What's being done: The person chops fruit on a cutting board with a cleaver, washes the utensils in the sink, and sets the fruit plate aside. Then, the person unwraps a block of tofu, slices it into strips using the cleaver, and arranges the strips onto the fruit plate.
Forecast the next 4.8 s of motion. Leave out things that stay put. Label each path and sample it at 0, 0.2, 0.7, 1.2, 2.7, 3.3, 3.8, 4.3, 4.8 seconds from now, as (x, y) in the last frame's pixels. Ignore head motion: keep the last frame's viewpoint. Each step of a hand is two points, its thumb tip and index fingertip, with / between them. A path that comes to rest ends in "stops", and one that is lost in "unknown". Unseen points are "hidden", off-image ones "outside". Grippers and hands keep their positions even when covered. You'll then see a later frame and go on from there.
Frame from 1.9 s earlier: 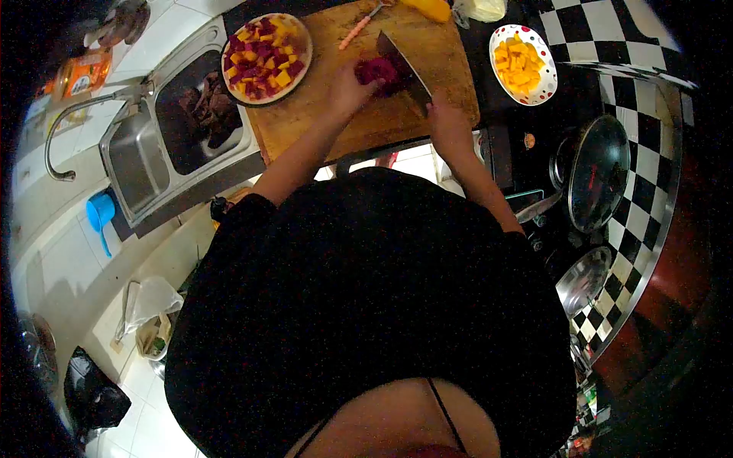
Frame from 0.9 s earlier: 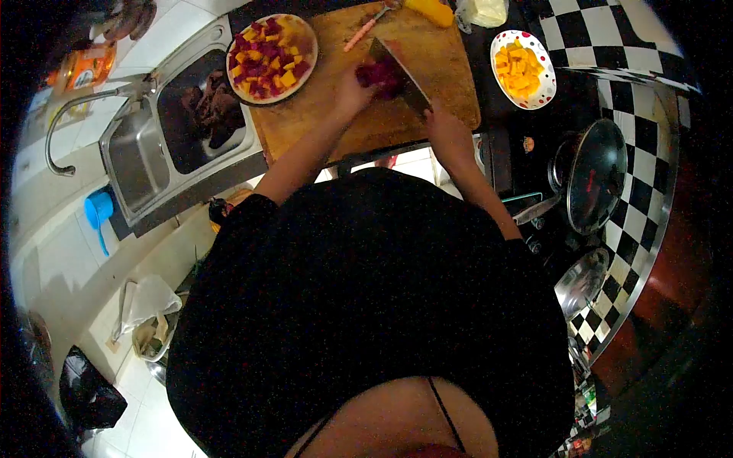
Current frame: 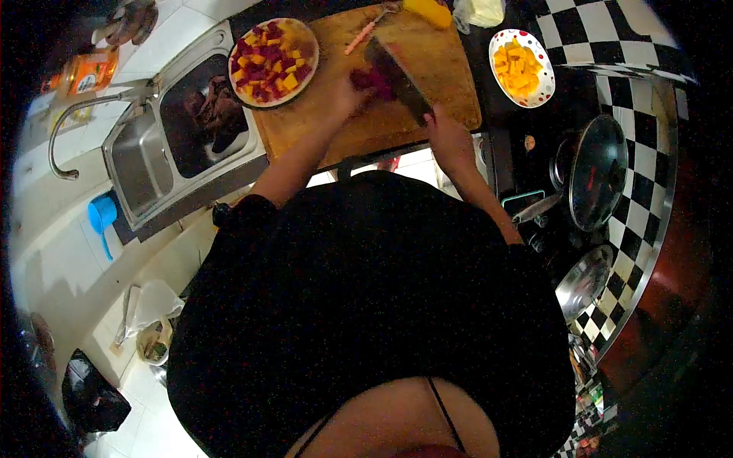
cleaver with wooden handle: (400, 79) (446, 71) (456, 102) (416, 78) (399, 78) (384, 89) (439, 117) (402, 107) (471, 99)
peeled red dragon fruit: (373, 82) (391, 81) (391, 88) (379, 82) (378, 81) (381, 81) (387, 80) (395, 80) (474, 65)
left hand: (375, 87)/(367, 73) (380, 74)/(391, 55) (385, 87)/(409, 77) (380, 100)/(369, 71) (373, 96)/(363, 71) (372, 101)/(363, 85) (372, 94)/(388, 54) (380, 99)/(403, 57) (468, 86)/(479, 48)
right hand: (426, 119)/(432, 113) (463, 115)/(469, 107) (464, 138)/(468, 138) (436, 120)/(445, 120) (420, 116)/(427, 115) (410, 125)/(416, 124) (439, 146)/(438, 149) (401, 132)/(399, 136) (468, 120)/(467, 120)

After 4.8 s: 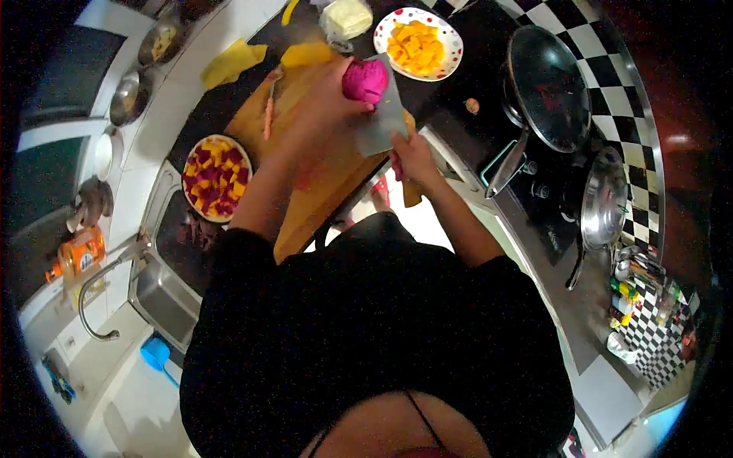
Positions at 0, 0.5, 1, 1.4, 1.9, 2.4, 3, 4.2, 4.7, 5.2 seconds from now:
cleaver with wooden handle: (383, 112) (459, 61) (486, 49) (379, 85) (327, 151) (318, 167) (287, 196) (160, 313) (149, 314) (153, 323)
peeled red dragon fruit: (365, 81) (420, 38) stops
left hand: (369, 106)/(357, 64) (419, 52)/(414, 21) (364, 64)/(361, 47) (259, 206)/(252, 193) (237, 256)/(231, 247) (197, 284)/(198, 275) (172, 327)/(173, 320) (143, 313)/(145, 312) (156, 327)/(155, 326) (163, 326)/(164, 325)
right hand: (390, 134)/(394, 132) (464, 83)/(467, 90) (493, 82)/(492, 86) (405, 118)/(405, 116) (355, 180)/(357, 176) (346, 202)/(350, 191) (319, 222)/(321, 212) (168, 315)/(170, 313) (157, 313)/(159, 311) (165, 320)/(157, 319)

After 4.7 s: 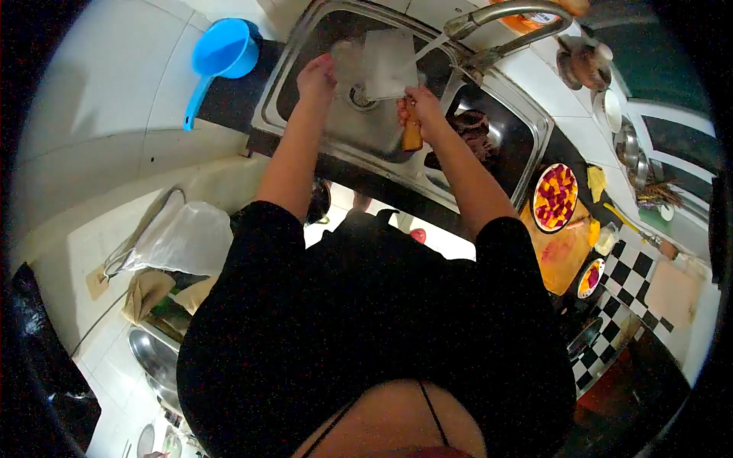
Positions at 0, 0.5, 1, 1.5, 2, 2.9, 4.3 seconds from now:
cleaver with wooden handle: (391, 65) (379, 74) (391, 78) (405, 94) (403, 85) (424, 112) (482, 177)
left hand: (330, 62)/(328, 57) (323, 72)/(317, 70) (407, 102)/(407, 88) (404, 92)/(394, 72) (421, 83)/(409, 59) (399, 66)/(393, 58) (440, 50)/(438, 51)
right hand: (406, 89)/(405, 92) (403, 110)/(401, 92) (419, 119)/(412, 111) (426, 128)/(417, 119) (411, 123)/(413, 112) (454, 142)/(444, 151) (497, 244)/(503, 230)

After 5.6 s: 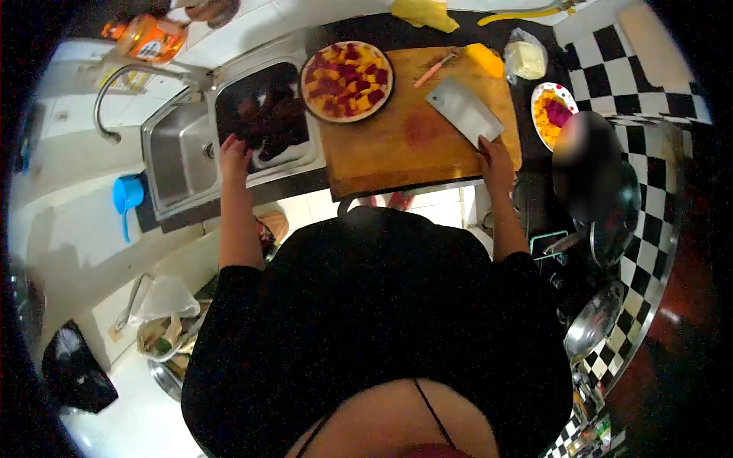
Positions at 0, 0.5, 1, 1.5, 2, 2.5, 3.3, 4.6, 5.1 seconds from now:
spoon with pink-orange handle: (433, 70) (433, 70) (433, 70) (433, 70) (433, 70) (433, 70) (441, 63) (188, 162) (183, 163)
left hand: (240, 141)/(233, 134) (256, 124)/(254, 115) (255, 124)/(247, 117) (251, 129)/(242, 125) (259, 125)/(249, 126) (273, 127)/(259, 117) (441, 69)/(431, 63) (173, 161)/(180, 152) (169, 162)/(173, 155)
right hand: (482, 156)/(484, 139) (490, 141)/(496, 132) (486, 105)/(488, 102) (489, 106)/(488, 104) (481, 113)/(481, 109) (475, 116)/(476, 113) (488, 130)/(490, 128) (217, 126)/(216, 114) (176, 125)/(177, 106)

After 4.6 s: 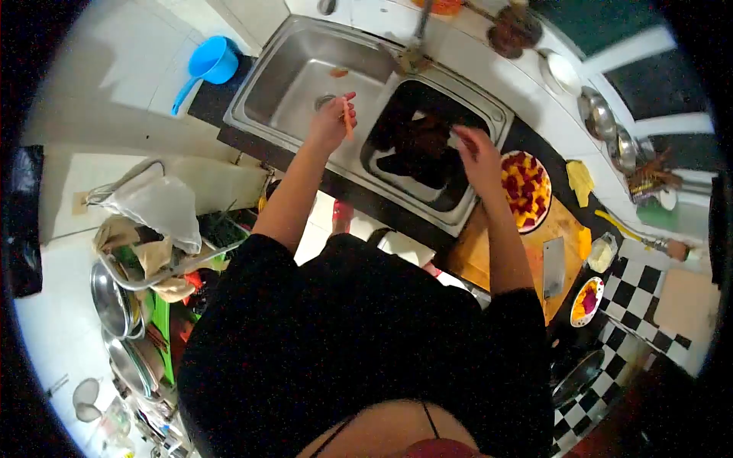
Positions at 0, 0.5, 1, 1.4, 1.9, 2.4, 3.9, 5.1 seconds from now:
spoon with pink-orange handle: (346, 111) (326, 101) (322, 95) (314, 96) (317, 107) (325, 103) (400, 155) (683, 217)
left hand: (342, 98)/(353, 96) (319, 87)/(330, 85) (318, 93)/(325, 96) (311, 93)/(318, 94) (307, 95)/(313, 97) (316, 96)/(320, 97) (306, 94)/(305, 92) (387, 203)/(389, 189)
right hand: (458, 143)/(461, 130) (366, 64)/(381, 49) (317, 84)/(329, 80) (317, 82)/(322, 82) (330, 76)/(326, 83) (336, 81)/(334, 84) (406, 142)/(415, 128) (694, 235)/(697, 225)

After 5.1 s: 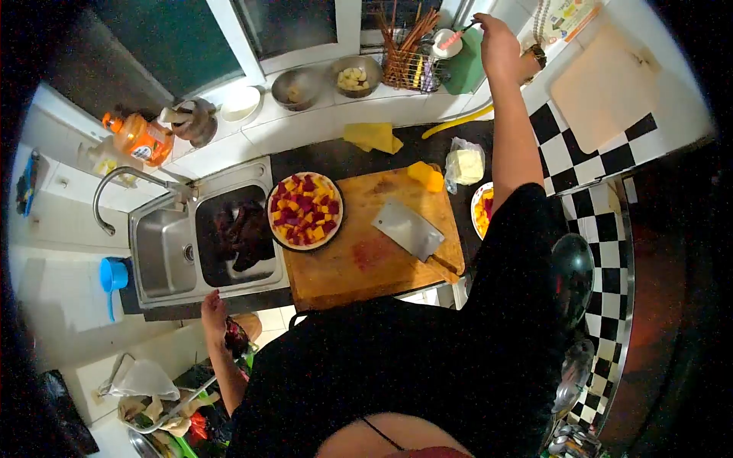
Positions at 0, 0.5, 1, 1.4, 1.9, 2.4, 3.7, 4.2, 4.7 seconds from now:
round plate of diced mango and dragon fruit: (305, 211) (305, 211) (305, 211) (305, 211) (305, 211) (296, 233) (466, 441) (499, 453) (504, 447)
left hand: (221, 303)/(218, 292) (225, 309)/(218, 300) (196, 277)/(185, 265) (264, 236)/(267, 230) (272, 225)/(274, 220) (257, 236)/(263, 226) (280, 311)/(296, 294) (236, 281)/(234, 267) (224, 287)/(221, 274)
right hand: (488, 28)/(479, 15) (453, 45)/(446, 25) (256, 265)/(252, 261) (353, 243)/(356, 241) (350, 228)/(352, 218) (342, 251)/(345, 245) (439, 453)/(441, 450) (478, 456)/(481, 454) (485, 452)/(487, 448)

